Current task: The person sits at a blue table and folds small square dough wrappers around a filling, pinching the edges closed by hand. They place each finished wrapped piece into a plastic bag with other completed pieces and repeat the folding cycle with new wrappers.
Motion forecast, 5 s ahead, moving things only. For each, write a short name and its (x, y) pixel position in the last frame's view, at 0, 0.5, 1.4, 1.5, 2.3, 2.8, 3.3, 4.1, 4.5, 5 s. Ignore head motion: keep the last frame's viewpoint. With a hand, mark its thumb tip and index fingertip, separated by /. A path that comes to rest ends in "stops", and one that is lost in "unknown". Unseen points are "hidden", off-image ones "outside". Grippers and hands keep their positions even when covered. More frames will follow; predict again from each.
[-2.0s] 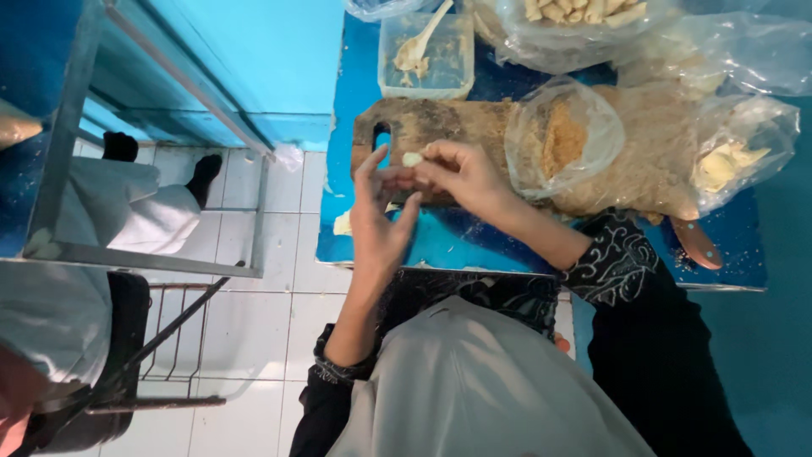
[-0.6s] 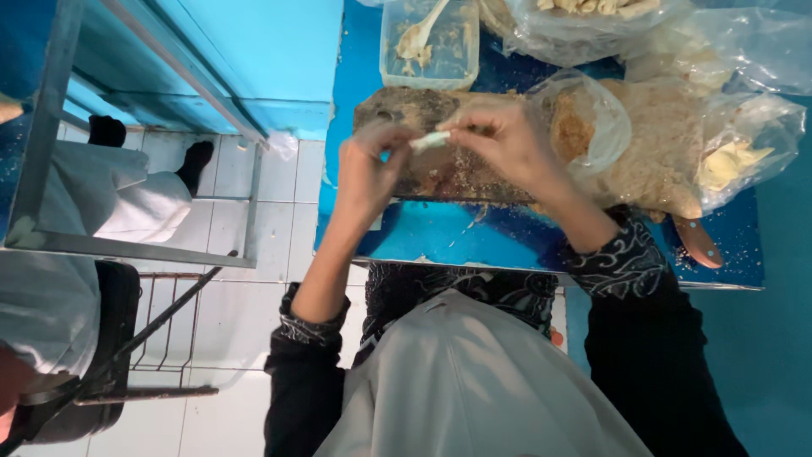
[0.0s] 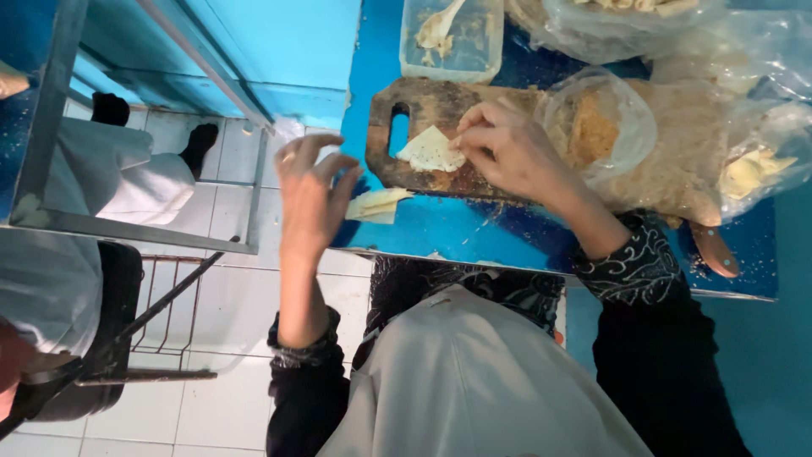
pale yellow dough wrapper: (378, 201) (397, 180) (464, 193) (474, 201) (517, 192) (525, 201) (543, 202) (445, 147) stops
pale yellow dough wrapper: (376, 211) (394, 194) (450, 209) (457, 214) (472, 205) (466, 210) (407, 219) hidden hidden hidden
left hand: (358, 168)/(355, 160) (377, 194)/(372, 190) (441, 196)/(435, 193) (445, 197)/(440, 197) (466, 221)/(467, 213) (453, 221)/(455, 218) (395, 217)/(393, 214) (407, 190)/(412, 166) (404, 192)/(411, 170) (410, 197)/(425, 169)
right hand: (463, 147)/(457, 143) (436, 183)/(425, 162) (457, 202)/(443, 133) (474, 192)/(477, 128) (476, 223)/(483, 205) (501, 218)/(505, 199) (527, 209)/(525, 186) (450, 170)/(446, 159) (452, 168)/(435, 148) (439, 156)/(444, 147)

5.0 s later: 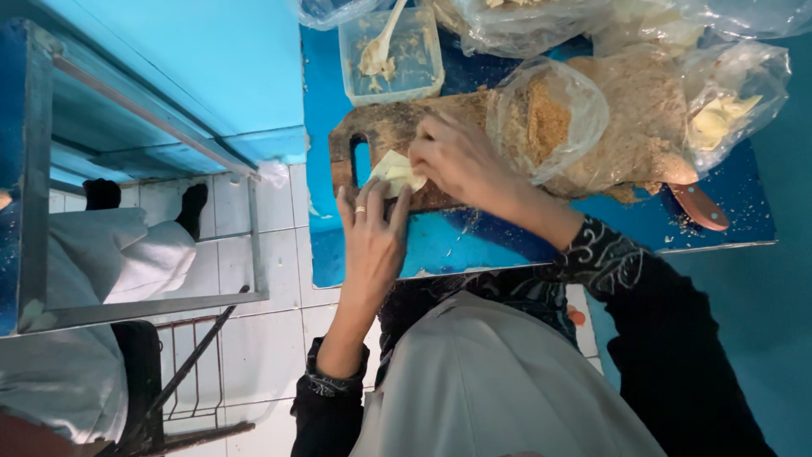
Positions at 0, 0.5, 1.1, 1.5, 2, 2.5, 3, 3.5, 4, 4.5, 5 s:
left hand: (396, 215)/(403, 186) (400, 221)/(408, 189) (385, 224)/(392, 198) (399, 229)/(408, 191) (391, 227)/(416, 196) (393, 224)/(415, 195) (408, 223)/(413, 197) (423, 229)/(422, 196) stops
right hand: (414, 170)/(417, 161) (426, 162)/(435, 161) (424, 176)/(430, 170) (431, 179)/(423, 174) (438, 186)/(422, 180) (461, 180)/(439, 177) (461, 147)/(439, 142) (430, 100)/(413, 93) (424, 99)/(414, 90) (439, 95)/(429, 94) (452, 160)/(407, 171)

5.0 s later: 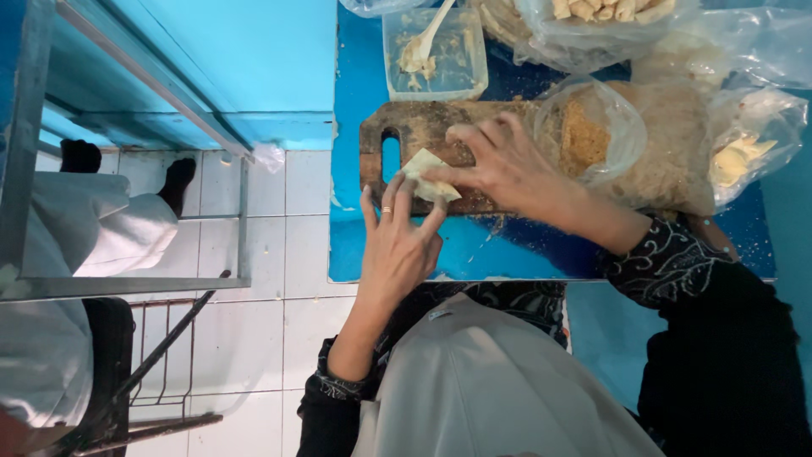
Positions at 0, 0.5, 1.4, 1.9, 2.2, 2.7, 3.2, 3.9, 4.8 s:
pale yellow dough wrapper: (433, 178) (432, 177) (432, 177) (432, 177) (429, 174) (461, 181) (459, 192) (458, 196) (454, 197)
left hand: (432, 234)/(440, 201) (434, 234)/(441, 198) (400, 210)/(408, 188) (399, 187)/(391, 186) (402, 190)/(397, 188) (415, 190)/(409, 175) (431, 187)/(433, 172) (430, 198)/(432, 185) (423, 209)/(428, 185)
right hand: (468, 166)/(423, 171) (482, 126)/(430, 114) (571, 157)/(565, 139) (459, 181)/(470, 165) (435, 205)/(427, 188) (473, 185)/(468, 176) (475, 182)/(470, 174) (481, 206)/(477, 199) (468, 203)/(467, 190)

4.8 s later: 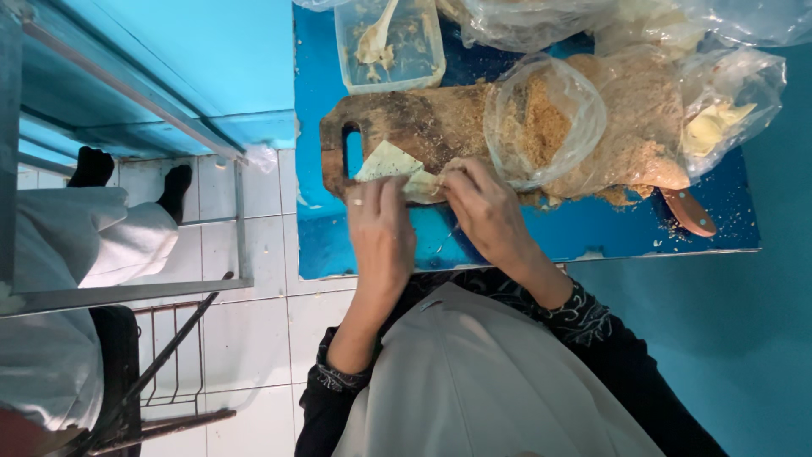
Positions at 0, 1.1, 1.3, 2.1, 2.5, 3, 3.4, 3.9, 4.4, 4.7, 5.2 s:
pale yellow dough wrapper: (424, 187) (425, 184) (427, 184) (428, 185) (428, 184) (425, 179) (426, 178) (427, 173) (423, 172) (423, 166) (423, 161)
left hand: (400, 200)/(403, 176) (414, 194)/(413, 178) (416, 201)/(417, 180) (415, 201)/(414, 177) (425, 219)/(424, 192) (421, 199)/(418, 193) (416, 188)/(411, 184) (416, 181)/(410, 175) (410, 187)/(409, 178) (405, 174)/(405, 157) (404, 146)/(399, 128)
right hand: (445, 191)/(442, 178) (442, 199)/(438, 189) (442, 197)/(439, 183) (442, 197)/(443, 187) (447, 215)/(441, 191) (441, 193)/(447, 185) (438, 187)/(444, 174) (441, 172)/(447, 166) (444, 180)/(442, 171) (436, 160)/(440, 151) (440, 157)/(433, 143)

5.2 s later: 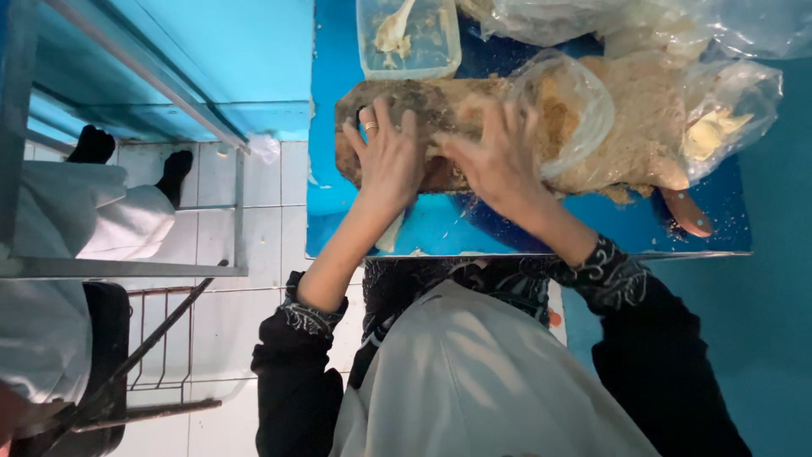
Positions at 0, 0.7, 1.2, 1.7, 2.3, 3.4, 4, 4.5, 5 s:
pale yellow dough wrapper: (430, 147) (425, 143) (379, 113) (390, 118) stops
left hand: (411, 141)/(407, 122) (430, 158)/(420, 139) (383, 123)/(372, 119) (377, 115)/(375, 102) (384, 171)/(375, 167) (402, 164)/(404, 150) (400, 163)/(398, 151) (404, 164)/(400, 156) (403, 163)/(399, 159)
right hand: (447, 151)/(441, 137) (449, 154)/(446, 147) (429, 143)/(417, 103) (561, 148)/(559, 134) (529, 128)/(541, 112) (434, 155)/(444, 139) (430, 155)/(434, 144) (426, 155)/(433, 136) (422, 155)/(422, 144)

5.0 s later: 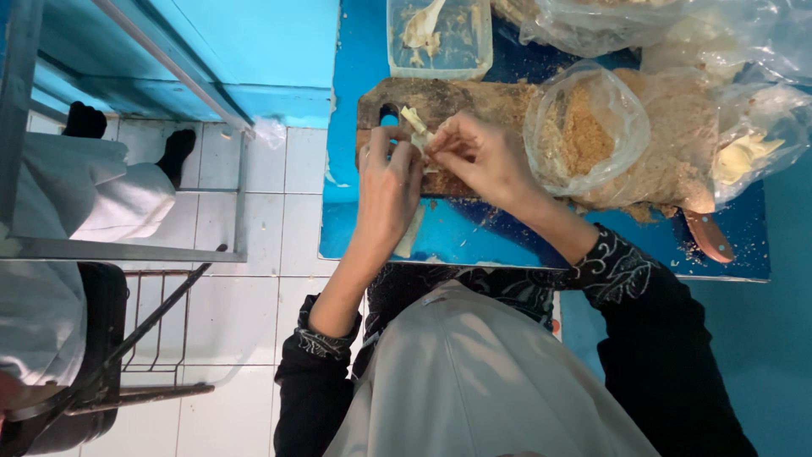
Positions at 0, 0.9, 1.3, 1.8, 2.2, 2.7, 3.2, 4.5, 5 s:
speckled pale dough wrapper: (424, 151) (420, 144) (421, 157) (424, 163) (424, 163) (423, 161) (425, 162) (472, 141) (494, 110)
left hand: (418, 162)/(414, 158) (415, 164)/(404, 161) (416, 166)/(410, 152) (419, 178)/(414, 170) (413, 167)/(408, 152) (414, 161)/(400, 133) (407, 168)/(406, 161) (431, 178)/(426, 156) (419, 166)/(408, 134)
right hand: (437, 155)/(438, 144) (429, 159)/(443, 149) (429, 168)/(440, 149) (434, 170)/(443, 157) (431, 165)/(436, 156) (436, 158)/(445, 152) (435, 160)/(439, 150) (486, 151)/(482, 146) (518, 128)/(514, 125)

